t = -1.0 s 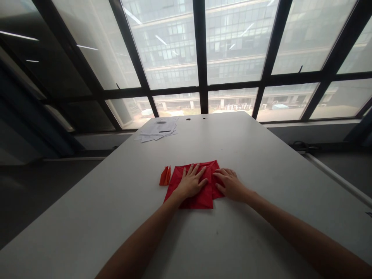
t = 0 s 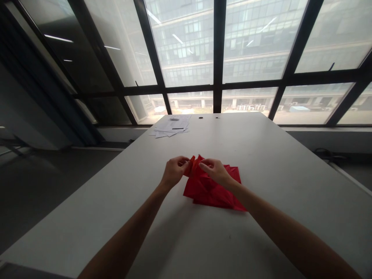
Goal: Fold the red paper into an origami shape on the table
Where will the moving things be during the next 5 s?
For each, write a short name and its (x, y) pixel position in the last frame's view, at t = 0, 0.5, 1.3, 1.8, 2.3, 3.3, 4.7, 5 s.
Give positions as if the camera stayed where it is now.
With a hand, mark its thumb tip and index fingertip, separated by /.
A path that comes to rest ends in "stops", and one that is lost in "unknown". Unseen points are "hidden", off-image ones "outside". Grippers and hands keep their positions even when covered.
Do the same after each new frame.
orange-red folded origami piece: (192, 166) (211, 159) (206, 162) (212, 158) (210, 161) (203, 163) (206, 165) (206, 167)
left hand: (191, 162)/(192, 162) (203, 166)/(205, 166) (199, 161)/(200, 164) (199, 162)/(197, 164) (208, 168)/(206, 167) (203, 163)/(201, 164) (203, 164)/(206, 161) (207, 166)/(204, 165)
right hand: (201, 165)/(198, 165) (217, 159)/(217, 161) (214, 161)/(215, 162) (220, 157)/(220, 159) (215, 161)/(215, 163) (205, 168)/(208, 166) (210, 164)/(208, 165) (212, 163)/(210, 170)

